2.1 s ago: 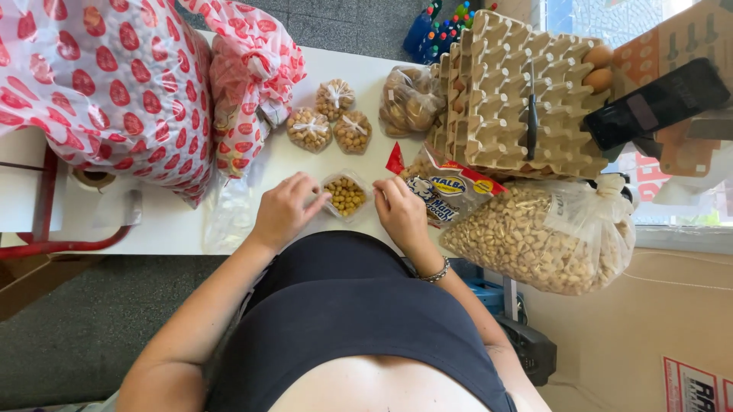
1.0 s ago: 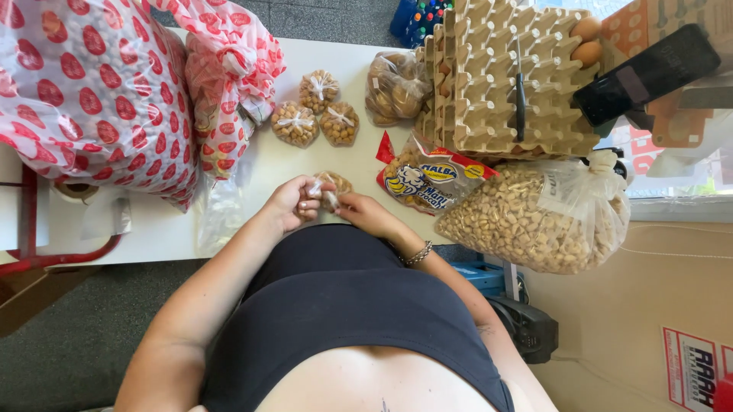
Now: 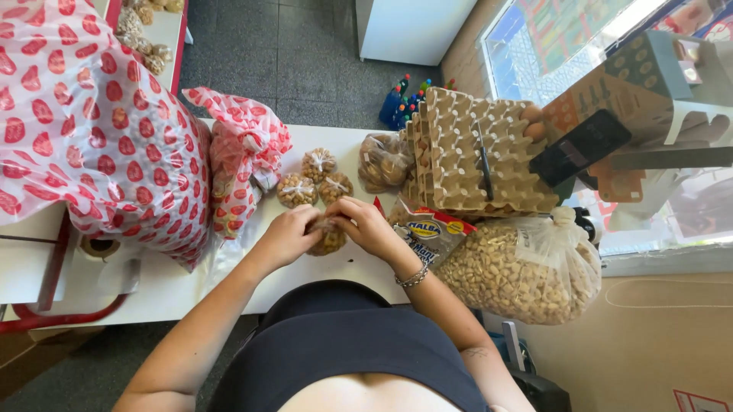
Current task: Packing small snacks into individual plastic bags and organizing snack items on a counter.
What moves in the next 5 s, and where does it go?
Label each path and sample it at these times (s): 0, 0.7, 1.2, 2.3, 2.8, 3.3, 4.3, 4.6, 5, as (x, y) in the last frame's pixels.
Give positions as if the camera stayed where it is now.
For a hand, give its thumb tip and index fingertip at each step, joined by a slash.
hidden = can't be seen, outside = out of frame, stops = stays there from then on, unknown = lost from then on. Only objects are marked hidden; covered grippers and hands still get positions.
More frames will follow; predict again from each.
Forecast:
small clear bag of peanuts: (328, 236) (326, 254) (322, 258) (322, 239) (339, 247) (332, 243) (325, 237) (324, 234) (319, 244)
left hand: (323, 233)/(320, 230) (325, 240)/(326, 239) (321, 251)/(320, 253) (328, 224)/(321, 223) (334, 238)/(334, 230) (327, 242)/(333, 232) (328, 242)/(330, 247) (330, 238)/(331, 239) (313, 230)/(310, 229)
right hand: (328, 221)/(326, 216) (329, 238)/(325, 214) (325, 251)/(315, 227) (327, 246)/(324, 243) (339, 225)/(336, 224) (342, 232)/(336, 228) (327, 253)/(338, 248) (331, 246)/(337, 247) (328, 244)/(338, 250)

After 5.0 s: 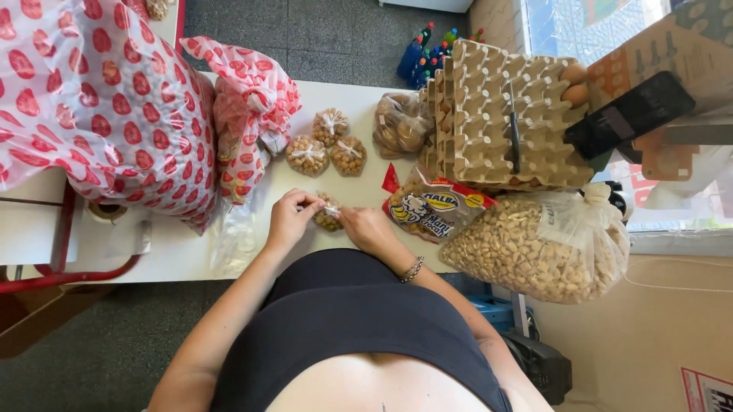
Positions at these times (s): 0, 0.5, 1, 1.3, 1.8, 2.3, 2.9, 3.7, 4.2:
small clear bag of peanuts: (329, 214) (328, 131) stops
small clear plastic bag: hidden hidden (232, 223) (257, 225) (326, 234) (332, 210) (350, 221) (357, 209) (357, 214)
left hand: (322, 200)/(319, 198) (315, 152)/(309, 142) (251, 244)/(237, 230) (243, 236)/(245, 232) (322, 251)/(324, 237) (307, 214)/(306, 207) (333, 235)/(326, 232) (341, 212)/(338, 212) (329, 215)/(337, 216)
right hand: (337, 214)/(348, 221) (346, 185)/(345, 180) (361, 236)/(353, 234) (349, 245)/(342, 244) (324, 235)/(328, 228) (365, 225)/(366, 208) (368, 218)/(365, 192) (371, 242)/(373, 227) (453, 220)/(466, 213)

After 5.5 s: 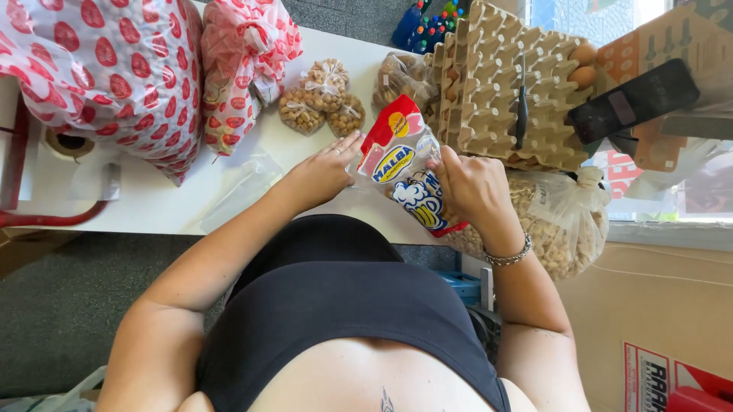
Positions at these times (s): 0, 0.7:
small clear plastic bag: (356, 174) (335, 187)
red and clear Malba peanut packet: (409, 169) (378, 175)
left hand: (350, 180)/(350, 177) (325, 185)/(334, 193)
right hand: (436, 163)/(446, 163) (398, 167)/(412, 167)

